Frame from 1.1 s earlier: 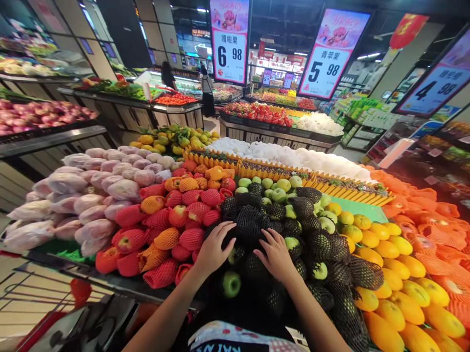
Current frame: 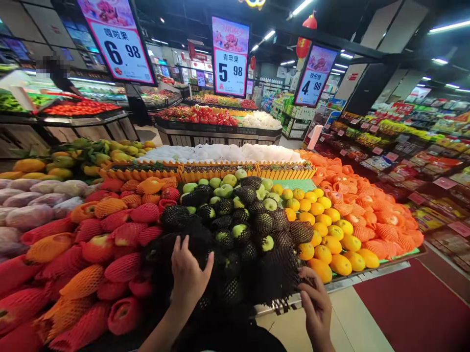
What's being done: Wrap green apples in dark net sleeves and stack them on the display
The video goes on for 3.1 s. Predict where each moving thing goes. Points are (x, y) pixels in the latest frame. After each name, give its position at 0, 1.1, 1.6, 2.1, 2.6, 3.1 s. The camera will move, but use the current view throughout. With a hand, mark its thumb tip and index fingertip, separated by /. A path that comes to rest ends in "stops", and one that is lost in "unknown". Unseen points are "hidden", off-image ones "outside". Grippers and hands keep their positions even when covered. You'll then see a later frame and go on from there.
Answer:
bunch of dark net sleeves: (180, 240) (191, 223) stops
green apple: hidden hidden (226, 187) (224, 181) (252, 247) (251, 259)
dark net sleeve: (278, 276) (269, 270) (264, 271) (259, 272) (253, 273) (259, 274)
left hand: (212, 251)/(193, 236) (266, 282)/(259, 274) (230, 188)/(227, 185) (234, 185)/(222, 177) (249, 242)/(251, 235) (256, 287)/(255, 248)
right hand: (301, 287)/(295, 289) (280, 262)/(278, 263) unknown

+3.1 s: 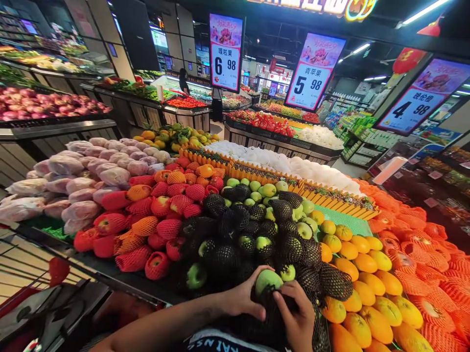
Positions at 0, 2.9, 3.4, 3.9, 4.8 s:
green apple: (268, 285) hidden (238, 235) (197, 176) (207, 183)
dark net sleeve: (272, 308) hidden (241, 237) (197, 176) (207, 183)
left hand: (264, 323)/(276, 274) (256, 274)/(262, 258) (240, 255)/(242, 217) (205, 183)/(192, 171) (237, 186)/(235, 182)

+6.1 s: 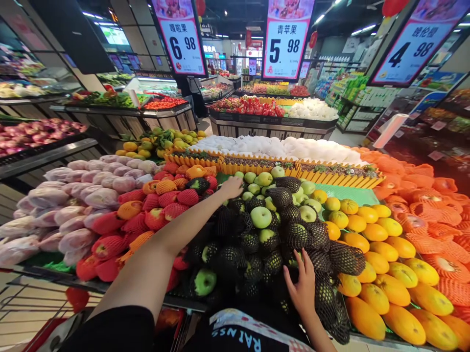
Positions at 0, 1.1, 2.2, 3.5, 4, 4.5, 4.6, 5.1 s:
green apple: (261, 217) (261, 217) (261, 217) (266, 244) (272, 286) (258, 280) (259, 282) (232, 282)
dark net sleeve: hidden (261, 292) (259, 253) (266, 251) (272, 294) (257, 283) (257, 285) (232, 284)
left hand: (246, 190)/(244, 187) (276, 279)/(279, 268) (255, 227)/(252, 227) (256, 239)/(268, 233) (262, 277)/(275, 275) (239, 274)/(251, 283) (240, 278)/(253, 289) (210, 293)/(220, 287)
right hand: (286, 267)/(294, 251) (277, 282)/(279, 266) (271, 242)/(269, 249) (285, 248)/(276, 240) (281, 270)/(277, 272) (272, 300)/(272, 279) (270, 303)/(270, 286) (255, 295)/(251, 282)

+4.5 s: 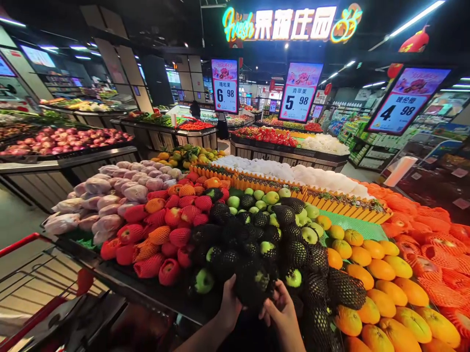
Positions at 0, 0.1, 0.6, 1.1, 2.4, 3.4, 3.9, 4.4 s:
green apple: (255, 283) (256, 284) (231, 279) (226, 288) hidden (231, 194) (242, 191) hidden
dark net sleeve: (253, 285) (253, 286) (232, 281) (227, 292) hidden (231, 194) (242, 191) hidden
left hand: (238, 273)/(248, 286) (239, 276)/(248, 290) (212, 284)/(220, 281) (213, 277)/(223, 280) (232, 287)/(239, 279) (234, 194)/(227, 191) (245, 186)/(239, 190) (250, 192)/(247, 189)
right hand: (265, 298)/(267, 285) (263, 301)/(264, 292) (251, 291)/(248, 282) (245, 287)/(240, 265) unknown

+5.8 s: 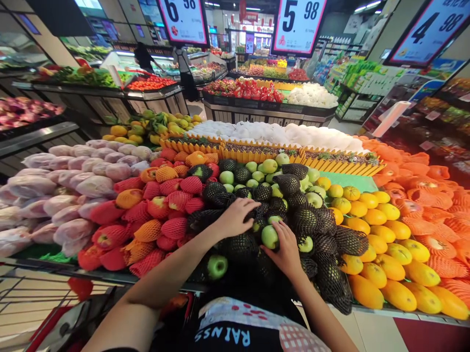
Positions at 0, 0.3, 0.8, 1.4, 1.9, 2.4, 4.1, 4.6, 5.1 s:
green apple: (269, 237) (277, 219) (262, 207) (261, 204) (261, 204) (261, 204) (261, 223) (262, 231) (254, 243)
dark net sleeve: hidden hidden (234, 201) (263, 252) (263, 257) (257, 263) (259, 222) (262, 230) (253, 238)
left hand: (252, 221)/(262, 206) (240, 222)/(248, 206) (223, 211)/(229, 205) (250, 241)/(258, 242) (256, 246)/(250, 244) (250, 257)/(237, 251) (252, 205)/(252, 215) (250, 224)/(259, 217) unknown
right hand: (264, 244)/(273, 222) (266, 224)/(281, 208) (256, 215)/(263, 196) (263, 240)/(261, 236) (271, 244)/(260, 249) (264, 252)/(267, 254) (275, 216)/(262, 224) (273, 228)/(270, 218) (274, 233)/(272, 238)

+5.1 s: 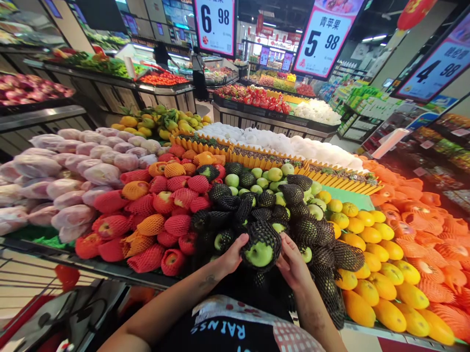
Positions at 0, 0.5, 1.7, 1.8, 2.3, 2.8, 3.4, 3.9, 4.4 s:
green apple: (261, 248) (262, 253) (256, 210) (250, 194) (238, 169) (244, 164) (247, 168) stops
dark net sleeve: (261, 243) (262, 249) (257, 211) (251, 195) (238, 169) (244, 164) (247, 168) stops
right hand: (282, 240)/(278, 245) (259, 279)/(273, 231) (261, 234)/(274, 211) (265, 228)/(274, 213) (269, 229)/(272, 219) stops

